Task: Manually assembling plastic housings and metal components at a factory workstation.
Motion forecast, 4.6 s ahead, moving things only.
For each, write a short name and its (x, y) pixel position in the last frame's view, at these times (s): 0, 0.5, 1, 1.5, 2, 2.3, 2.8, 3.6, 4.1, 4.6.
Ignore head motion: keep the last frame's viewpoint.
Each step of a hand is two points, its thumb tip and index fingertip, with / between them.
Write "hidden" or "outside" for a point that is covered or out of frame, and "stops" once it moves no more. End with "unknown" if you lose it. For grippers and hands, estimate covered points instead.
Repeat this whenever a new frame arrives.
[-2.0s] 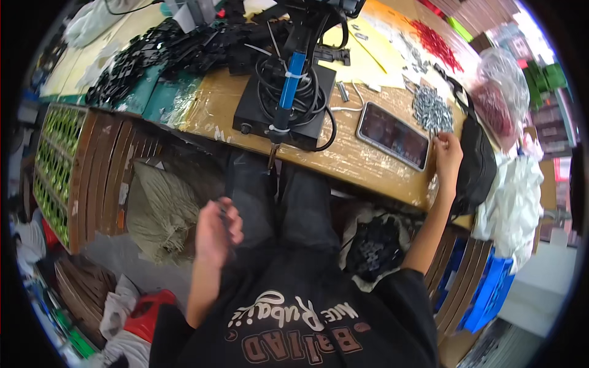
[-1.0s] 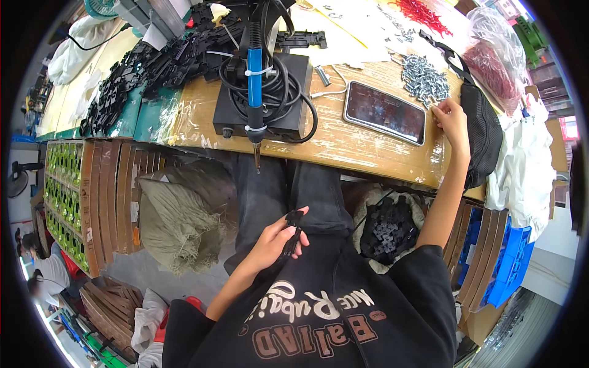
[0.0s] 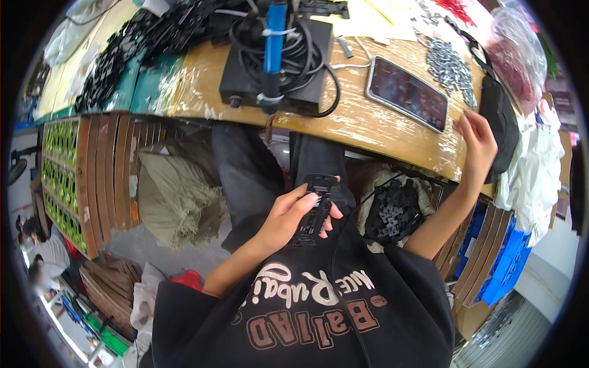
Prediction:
black plastic housing: (313, 210) (313, 213) (316, 210) (315, 210) (315, 219) (288, 228) (272, 211) (276, 182) stops
small silver metal pin: (456, 124) (339, 184) (328, 194) (325, 193) (324, 195) (304, 204) (294, 180) (277, 141) stops
left hand: (318, 196)/(333, 180) (329, 212)/(335, 200) (330, 221)/(329, 212) (323, 222)/(326, 196) (321, 214)/(329, 213) (285, 200)/(313, 222) (273, 202)/(291, 195) (281, 170)/(274, 159) (280, 171)/(273, 160) (276, 166)/(266, 164)
right hand: (465, 118)/(465, 114) (340, 188)/(343, 176) (332, 194)/(334, 186) (329, 195)/(332, 186) (328, 196)/(330, 186) (310, 205)/(311, 198) (300, 186)/(300, 171) (295, 203)/(293, 184) (291, 205)/(291, 185) (289, 202)/(290, 182)

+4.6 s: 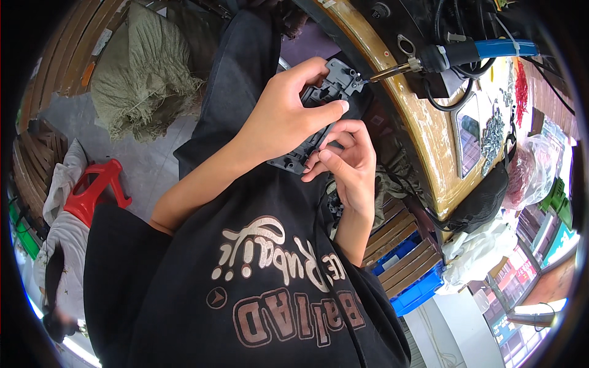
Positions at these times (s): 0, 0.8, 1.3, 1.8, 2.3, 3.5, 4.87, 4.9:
black plastic housing: (318, 115) (323, 109) (331, 138) hidden hidden hidden hidden hidden
left hand: (341, 105)/(326, 93) (341, 104)/(342, 84) (345, 144)/(334, 123) (243, 75)/(246, 69) (189, 17)/(189, 6) unknown
right hand: (321, 151)/(331, 129) (322, 149)/(332, 127) (322, 172)/(330, 156) (350, 220)/(352, 220) (394, 226)/(396, 221) (493, 147)/(495, 148) (395, 182)/(417, 171) (395, 182)/(418, 170)

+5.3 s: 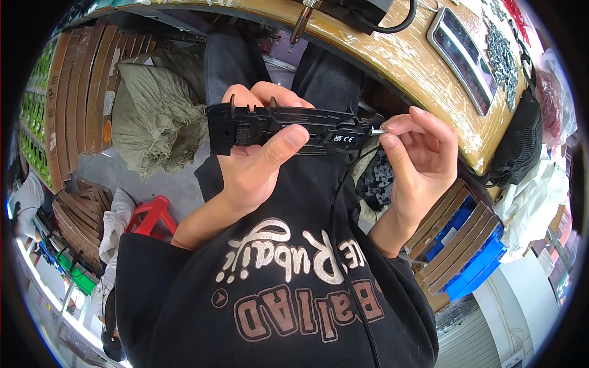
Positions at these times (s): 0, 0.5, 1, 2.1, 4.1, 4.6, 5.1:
black plastic housing: (293, 130) (295, 145) (292, 150) (286, 120) (284, 109) stops
small silver metal pin: (376, 132) (380, 129) (375, 131) (294, 62) (292, 48) (293, 42) (293, 42)
left hand: (301, 135)/(262, 123) (308, 159)/(272, 141) (299, 169)/(263, 143) (297, 89)/(290, 78) (296, 74)/(289, 65) (297, 70)/(288, 62) (298, 69)/(289, 61)
right hand: (380, 140)/(412, 110) (380, 137)/(411, 119) (374, 136)/(384, 117) (302, 156)/(301, 126) (298, 142)/(297, 114) unknown

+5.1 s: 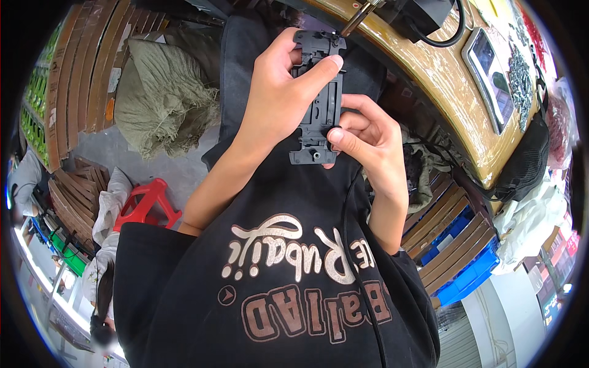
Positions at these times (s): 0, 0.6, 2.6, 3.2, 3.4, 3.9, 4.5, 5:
black plastic housing: (318, 98) (395, 167) hidden hidden hidden hidden hidden hidden
black plastic housing: hidden hidden (260, 102) (360, 153) (355, 152) (355, 147) (353, 139) (355, 141)
small silver metal pin: hidden hidden (514, 111) (405, 139) (382, 137) (376, 135) stops
left hand: (338, 63)/(327, 52) (264, 46)/(265, 41) (236, 93)/(239, 52) (372, 147)/(375, 118) (369, 145)/(368, 120) (368, 143)/(363, 122) (362, 158)/(353, 136) (368, 156)/(355, 141)
right hand: (329, 133)/(329, 103) (402, 186)/(403, 169) (516, 117)/(519, 113) (411, 144)/(410, 129) (390, 143)/(392, 129) (384, 140)/(391, 131) (387, 145)/(397, 138) (383, 142)/(392, 132)

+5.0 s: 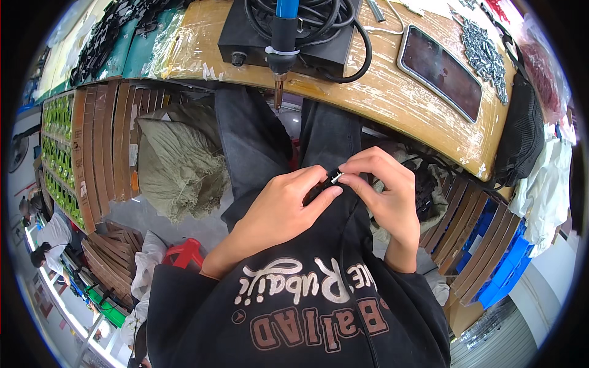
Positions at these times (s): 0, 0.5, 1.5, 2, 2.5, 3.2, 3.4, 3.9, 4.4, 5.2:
black plastic housing: (323, 185) (329, 179) (328, 181) (330, 181) (330, 180) (333, 181) (335, 183) (333, 185) (282, 219) (277, 176)
small silver metal pin: (337, 178) (336, 178) (335, 180) (336, 180) (337, 181) (339, 182) (340, 185) (338, 184) (315, 160) (281, 128)
left hand: (336, 194)/(323, 185) (333, 191)/(321, 185) (330, 193)/(316, 190) (331, 195)/(317, 191) (331, 194)/(317, 190) (332, 197)/(321, 190) (333, 199)/(322, 193) (333, 201)/(322, 193) (302, 204)/(324, 202) (284, 147)/(278, 137)

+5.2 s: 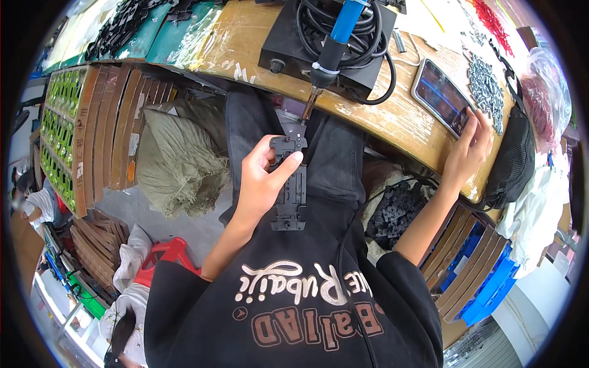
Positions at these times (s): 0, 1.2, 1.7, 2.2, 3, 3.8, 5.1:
black plastic housing: (290, 182) (294, 173) (294, 171) (293, 168) (294, 167) (322, 178) hidden
small silver metal pin: (299, 137) (304, 124) (303, 122) (302, 118) (302, 118) hidden hidden
left hand: (300, 156)/(295, 146) (304, 143)/(298, 135) (305, 142)/(299, 133) (303, 137)/(297, 130) (304, 137)/(298, 129) (310, 165)/(302, 138) outside
right hand: (473, 119)/(475, 112) (306, 193)/(309, 178) (307, 192)/(308, 174) (306, 186)/(308, 170) (308, 187)/(307, 169) (330, 201)/(336, 181) (506, 136)/(510, 123)

